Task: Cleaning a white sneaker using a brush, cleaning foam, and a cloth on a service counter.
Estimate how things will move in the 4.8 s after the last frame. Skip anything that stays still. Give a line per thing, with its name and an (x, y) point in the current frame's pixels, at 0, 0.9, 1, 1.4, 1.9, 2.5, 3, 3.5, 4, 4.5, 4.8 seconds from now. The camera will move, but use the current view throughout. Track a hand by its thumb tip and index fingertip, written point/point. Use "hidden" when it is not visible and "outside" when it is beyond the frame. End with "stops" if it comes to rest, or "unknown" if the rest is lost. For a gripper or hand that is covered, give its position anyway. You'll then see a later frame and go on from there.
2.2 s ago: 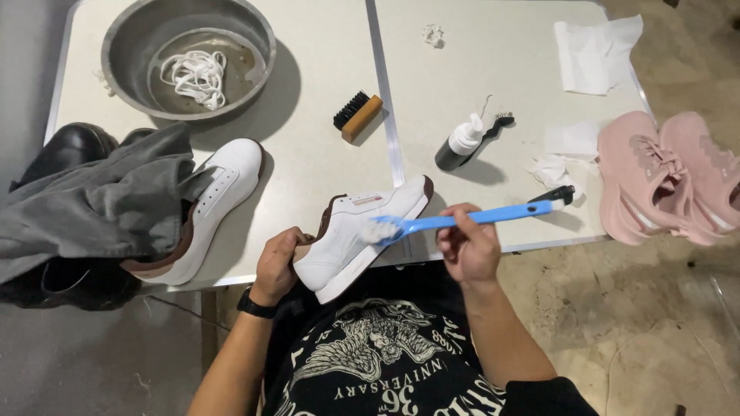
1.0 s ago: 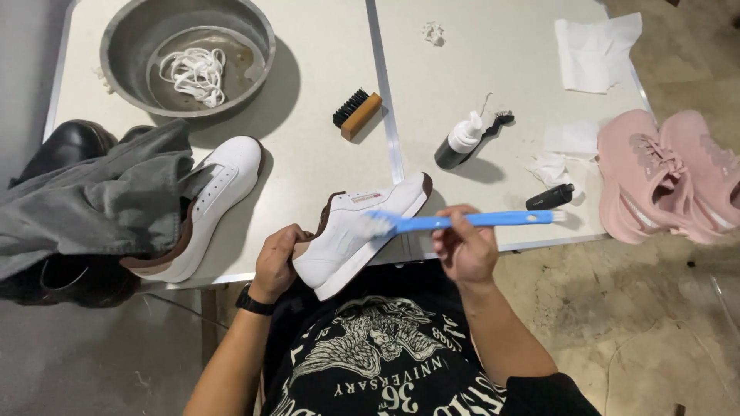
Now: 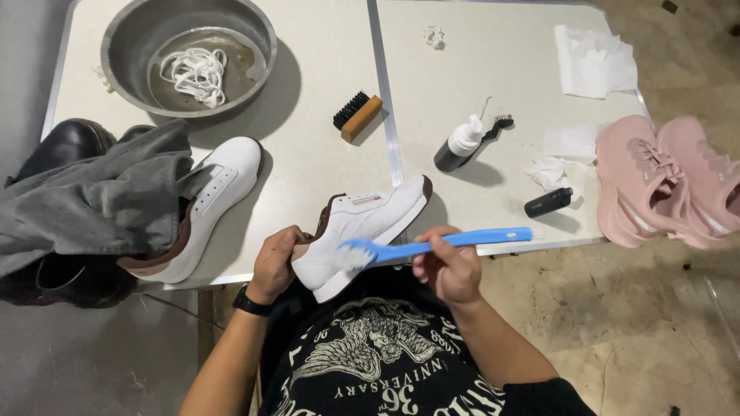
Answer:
blue long-handled brush: (434, 244) (441, 244) (470, 222) (465, 237) (467, 227) (436, 256) (413, 283) (418, 269) (440, 252) (436, 258) (429, 261)
left hand: (288, 228)/(299, 254) (287, 227)/(299, 253) (290, 230)/(301, 255) (289, 231)/(300, 255) (292, 230)/(305, 255) (294, 227)/(306, 251) (295, 227)/(307, 251) (301, 231)/(312, 254) stops
right hand: (434, 236)/(421, 236) (437, 235)/(425, 237) (472, 213)/(458, 212) (460, 229)/(446, 227) (471, 218)/(458, 216) (447, 263)/(428, 254) (413, 285)/(399, 287) (429, 269)/(410, 274) (443, 248)/(425, 254) (435, 252)/(420, 258) (428, 260)/(414, 269)

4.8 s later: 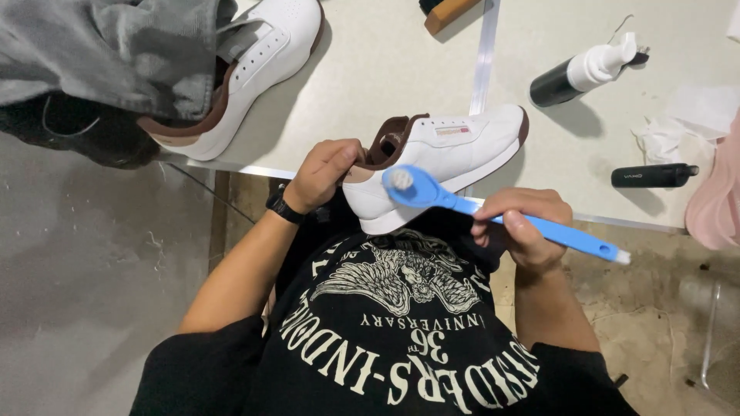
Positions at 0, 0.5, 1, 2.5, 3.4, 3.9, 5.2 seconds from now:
white sneaker with brown trim: (428, 164) (426, 157) (420, 162) (481, 172) (478, 163) (468, 180) (463, 204)
blue long-handled brush: (502, 216) (486, 226) (539, 224) (620, 280) (662, 277) (701, 243) (636, 260)
left hand: (356, 143)/(359, 174) (349, 133)/(357, 167) (346, 137)/(351, 169) (439, 144)/(421, 179) (468, 141)/(449, 174) (442, 151)/(436, 176) (496, 135)/(506, 169)
right hand: (503, 215)/(478, 219) (486, 223)/(462, 225) (544, 215)/(518, 213) (637, 281)/(600, 262) (701, 289)/(646, 263) (737, 251)/(722, 199) (679, 246)/(634, 261)

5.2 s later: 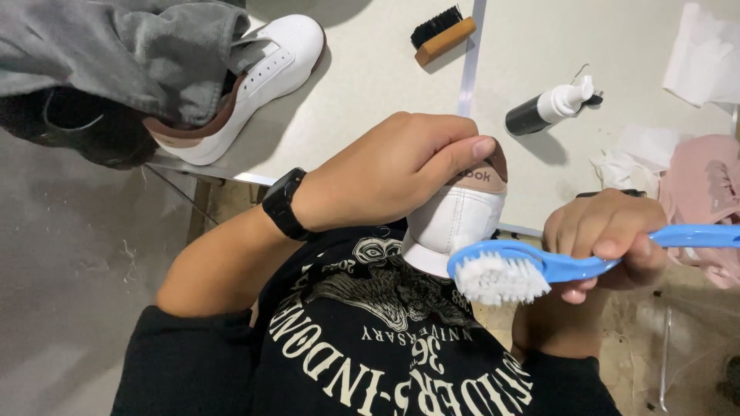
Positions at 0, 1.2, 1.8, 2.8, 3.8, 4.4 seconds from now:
white sneaker with brown trim: (458, 206) (450, 221) (450, 214) (437, 194) (430, 215) (442, 222)
blue long-handled brush: (601, 257) (603, 246) (609, 241) (580, 200) (634, 255) (664, 292)
left hand: (489, 145)/(494, 178) (492, 158)/(483, 192) (486, 147)/(494, 183) (441, 121)/(400, 152) (402, 149)/(402, 189) (436, 157)/(410, 198)
right hand: (634, 245)/(600, 256) (641, 226)/(607, 243) (629, 223)/(601, 237) (591, 184)/(572, 193) (557, 223)/(516, 232) (579, 265)/(533, 274)

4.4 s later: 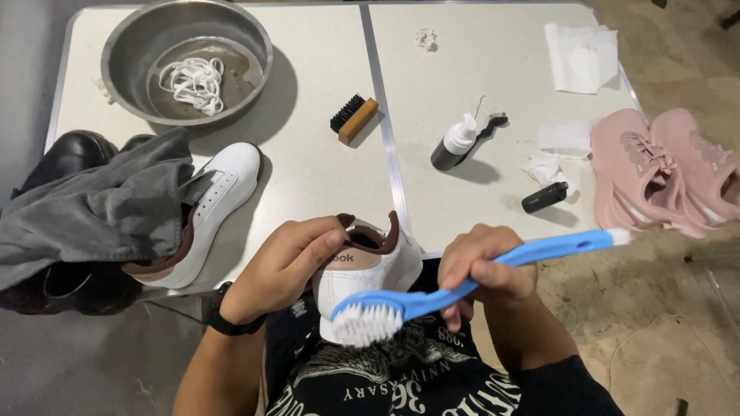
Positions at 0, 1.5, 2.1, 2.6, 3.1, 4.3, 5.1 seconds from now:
white sneaker with brown trim: (365, 274) (330, 282) (259, 294) (238, 330) (173, 327) (273, 277) (235, 319)
blue long-handled brush: (476, 281) (519, 222) (414, 207) stops
gray cloth: (98, 210) (98, 210) (98, 210) (88, 218) (72, 119) (272, 254) (326, 215)
left hand: (339, 225)/(336, 262) (292, 236)/(305, 262) (168, 314)/(212, 320) (123, 352)/(164, 365) (32, 360)/(86, 378) (257, 263)/(273, 276) (169, 352)/(207, 354)
right hand: (476, 273)/(450, 292) (533, 231)/(516, 205) (421, 200)/(388, 184) (192, 167)/(180, 174) (142, 64)/(107, 21) (301, 272)/(267, 217) (279, 246)/(264, 211)

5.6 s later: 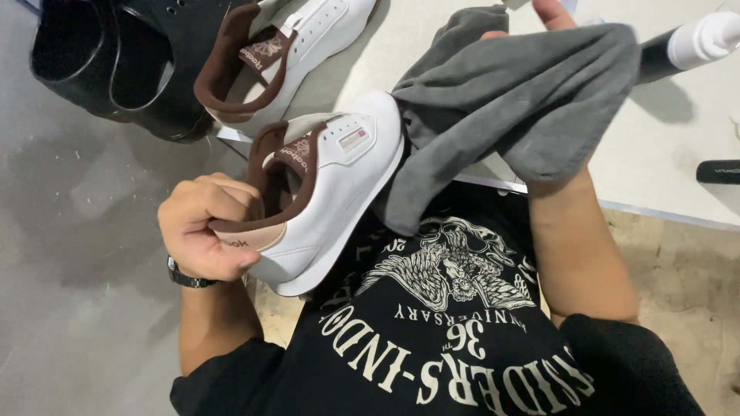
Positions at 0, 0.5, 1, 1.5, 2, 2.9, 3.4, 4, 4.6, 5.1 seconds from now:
white sneaker with brown trim: (321, 191) (319, 186) (327, 171) (350, 170) (409, 138) (378, 183) (363, 163) (358, 174) (423, 143) (456, 58)
gray cloth: (509, 98) (471, 92) (467, 103) (445, 180) (592, 207) (505, 142) (519, 181) (469, 122) (429, 198) (460, 165)
left hand: (257, 257)/(237, 230) (269, 231)/(250, 225) (254, 176)/(256, 185) (315, 141)/(315, 171) (385, 116)/(354, 158) (320, 143)/(316, 178) (326, 144)/(316, 184) (281, 152)/(281, 179) (395, 84)/(405, 103) outside
right hand: (568, 20)/outside (395, 116)/(376, 110) (415, 135)/(400, 134) (395, 267)/(377, 235) (460, 245)/(431, 210) (433, 114)/(411, 83) (393, 303)/(353, 253) (408, 92)/(386, 74) (521, 84)/(492, 98) (533, 74)/(532, 124)

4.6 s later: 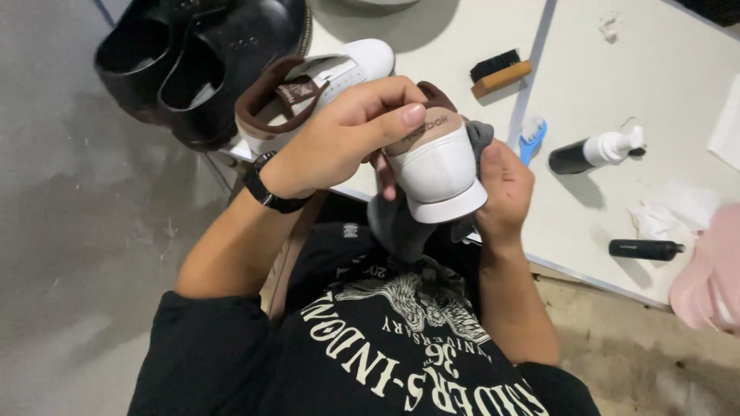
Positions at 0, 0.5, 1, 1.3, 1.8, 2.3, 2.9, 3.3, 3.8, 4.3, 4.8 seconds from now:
white sneaker with brown trim: (430, 159) (453, 115) (441, 90) (440, 106) (444, 140) (380, 128) (378, 160) (408, 235) (369, 250) (371, 193) (461, 181)
gray cloth: (419, 217) (424, 199) (428, 190) (443, 191) (473, 178) (445, 170) (442, 182) (477, 167) (183, 10) (214, 72) (214, 72)
left hand: (421, 113)/(420, 132) (449, 45)/(448, 67) (406, 22)/(438, 22) (404, 41)/(427, 63) (432, 83)/(448, 100) (345, 72)/(373, 96) (329, 95)/(359, 125) (384, 221)/(395, 185) (348, 258)/(330, 228) (339, 147)/(339, 145) (467, 182)/(462, 132)
right hand: (492, 146)/(469, 156) (498, 144)/(495, 181) (502, 149)/(478, 176) (529, 155)/(489, 135) (511, 204)/(505, 157) (431, 174)/(427, 156) (445, 173)/(438, 167) (530, 132)/(509, 135) unknown

